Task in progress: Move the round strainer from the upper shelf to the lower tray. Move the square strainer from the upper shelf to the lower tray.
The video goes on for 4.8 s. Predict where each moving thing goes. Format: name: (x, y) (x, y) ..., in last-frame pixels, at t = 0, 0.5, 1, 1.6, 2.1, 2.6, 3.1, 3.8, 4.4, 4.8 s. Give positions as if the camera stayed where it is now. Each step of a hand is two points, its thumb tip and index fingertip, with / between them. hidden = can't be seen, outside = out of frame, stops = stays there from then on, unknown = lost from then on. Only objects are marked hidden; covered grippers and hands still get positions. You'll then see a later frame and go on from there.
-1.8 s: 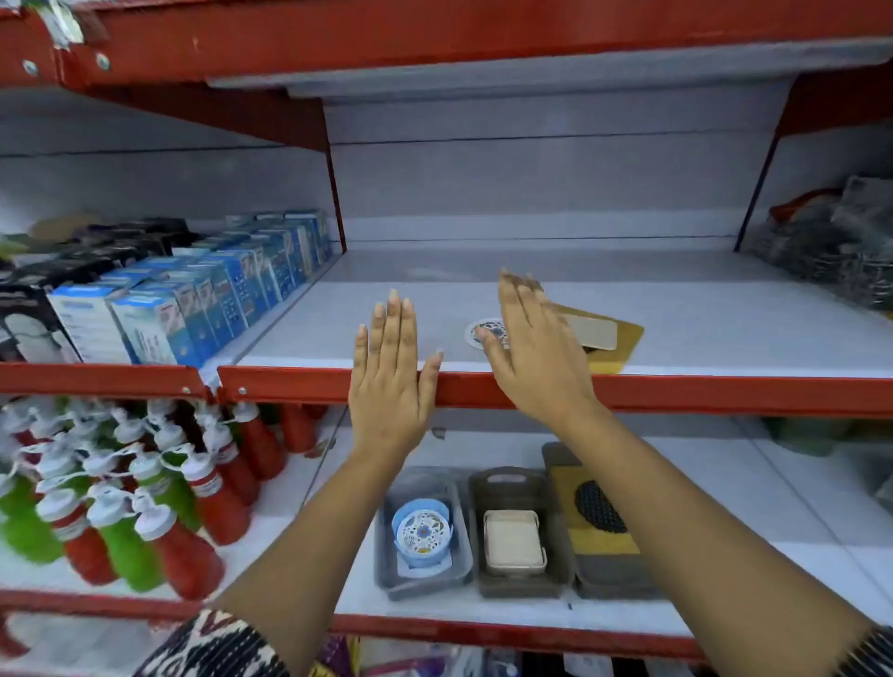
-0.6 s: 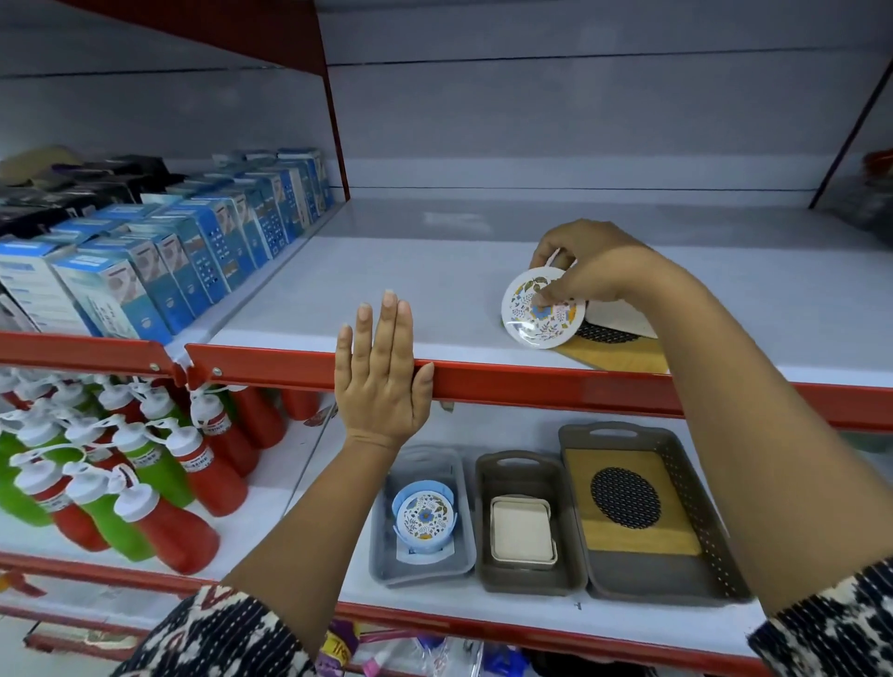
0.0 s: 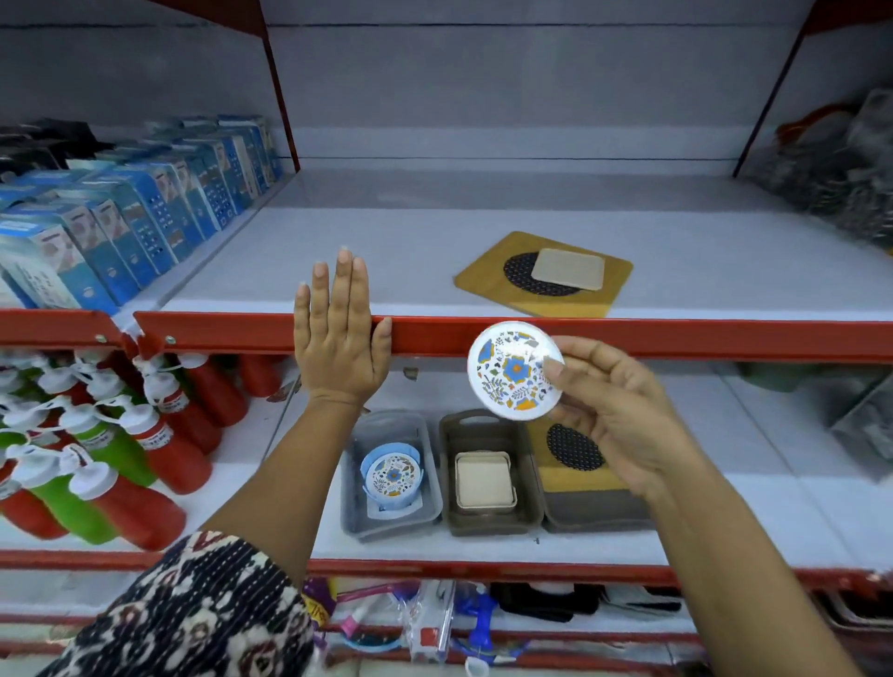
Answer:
round white floral strainer: (515, 370) (470, 477) (410, 490) (388, 474) stops
square beige strainer: (568, 269) (568, 269) (568, 269) (568, 269) (568, 269) (568, 269) (572, 268) (571, 244) (511, 442) (501, 511)
right hand: (547, 369)/(544, 349) (492, 479)/(493, 460) (428, 489)/(432, 479) (395, 488)/(398, 479) (433, 476)/(449, 422) (535, 251)/(547, 225) (560, 278)/(575, 253) (601, 233)/(601, 214) (543, 454)/(543, 426) (524, 523)/(525, 502)

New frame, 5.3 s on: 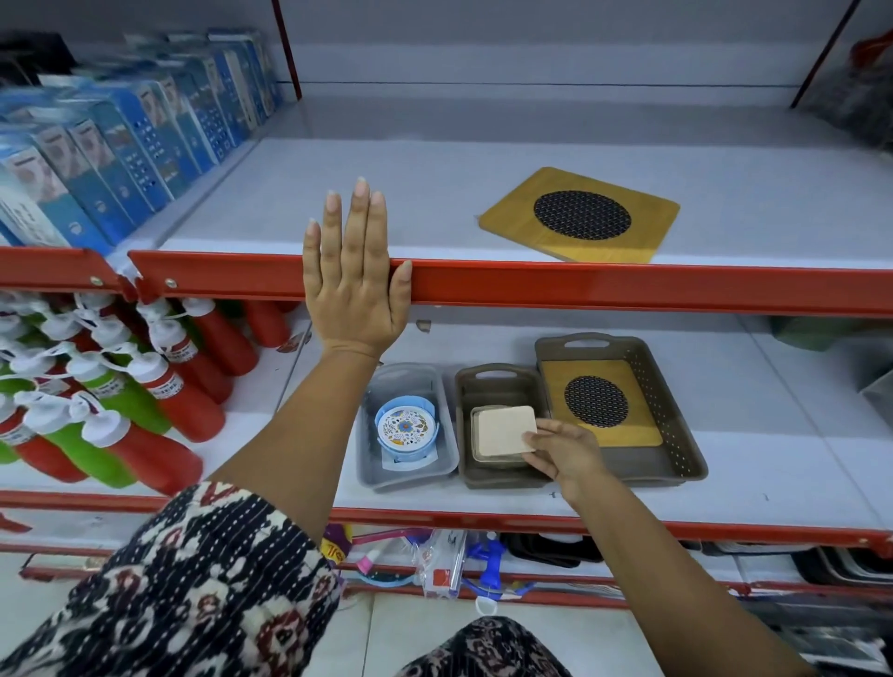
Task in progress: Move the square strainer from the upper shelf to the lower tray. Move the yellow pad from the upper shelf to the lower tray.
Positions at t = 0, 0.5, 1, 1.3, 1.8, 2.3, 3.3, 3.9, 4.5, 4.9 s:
yellow pad with black mesh center: (582, 215) (582, 215) (582, 215) (582, 215) (582, 215) (584, 211) (469, 426) (467, 456) (610, 411) (609, 384)
left hand: (397, 257)/(362, 194) (398, 259)/(369, 194) (398, 255)/(362, 192) (441, 248)/(394, 178) (523, 180)/(490, 173) (524, 170)/(493, 187) (383, 535)/(382, 470) (392, 529)/(400, 487) (562, 437)/(557, 417) (579, 404)/(564, 400)
right hand: (525, 441)/(529, 427) (514, 449)/(523, 425) (519, 425)/(544, 370) (560, 324)/(608, 249) (618, 199)/(654, 252) (631, 216)/(661, 248) (551, 494)/(563, 401) (527, 504)/(542, 439) (688, 440)/(674, 426) (686, 402)/(678, 393)

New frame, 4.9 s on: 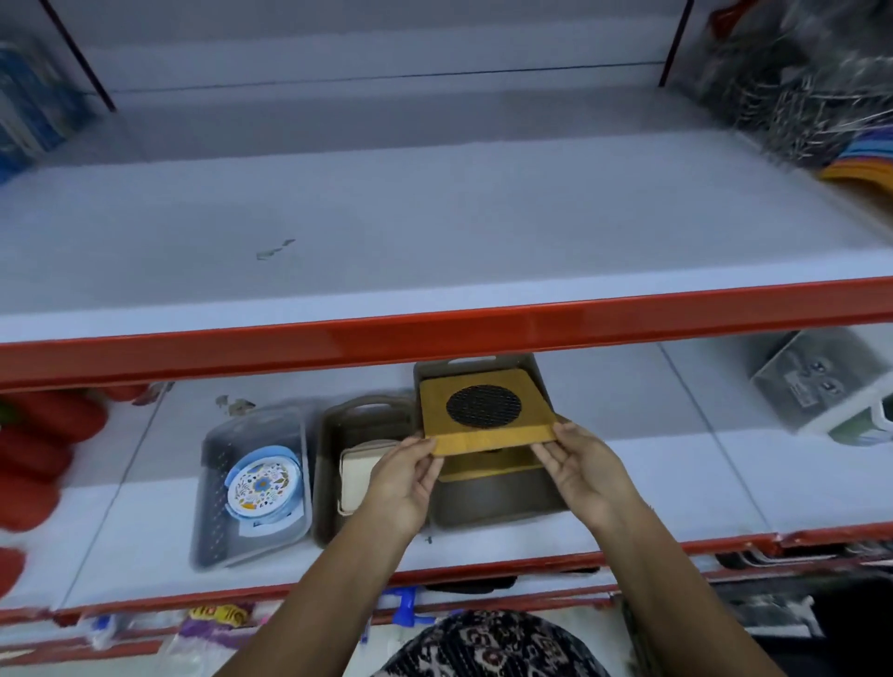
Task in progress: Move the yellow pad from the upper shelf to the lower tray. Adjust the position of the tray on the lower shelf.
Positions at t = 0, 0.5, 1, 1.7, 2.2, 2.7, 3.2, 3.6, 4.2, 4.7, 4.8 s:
yellow pad with black mesh center: (484, 408) (486, 423) (485, 429) (482, 422) stops
small blue-gray tray: (254, 487) (254, 487) (254, 487) (254, 487) (254, 487) (254, 487) (254, 487) (254, 487) (253, 479) (233, 488) (233, 491)
small brown tray: (366, 465) (366, 465) (366, 465) (366, 465) (366, 465) (366, 465) (366, 465) (366, 465) (366, 465) (341, 473) (339, 474)
left hand: (436, 442)/(431, 435) (461, 469)/(457, 464) (474, 464)/(465, 462) (428, 469)/(429, 458) (327, 475)/(353, 473) (322, 477)/(346, 475) (210, 506)/(230, 491) (209, 506)/(242, 495) (237, 514)/(249, 481) (278, 553)/(294, 488) (274, 559)/(290, 492)
right hand: (551, 427)/(544, 417) (547, 435)/(537, 435) (532, 444)/(526, 443) (502, 451)/(491, 449) (386, 473)/(386, 478) (389, 472)/(388, 473) (279, 481)/(276, 480) (262, 481)/(250, 481) (262, 511)/(262, 484) (321, 543)/(323, 543) (316, 556)/(317, 552)

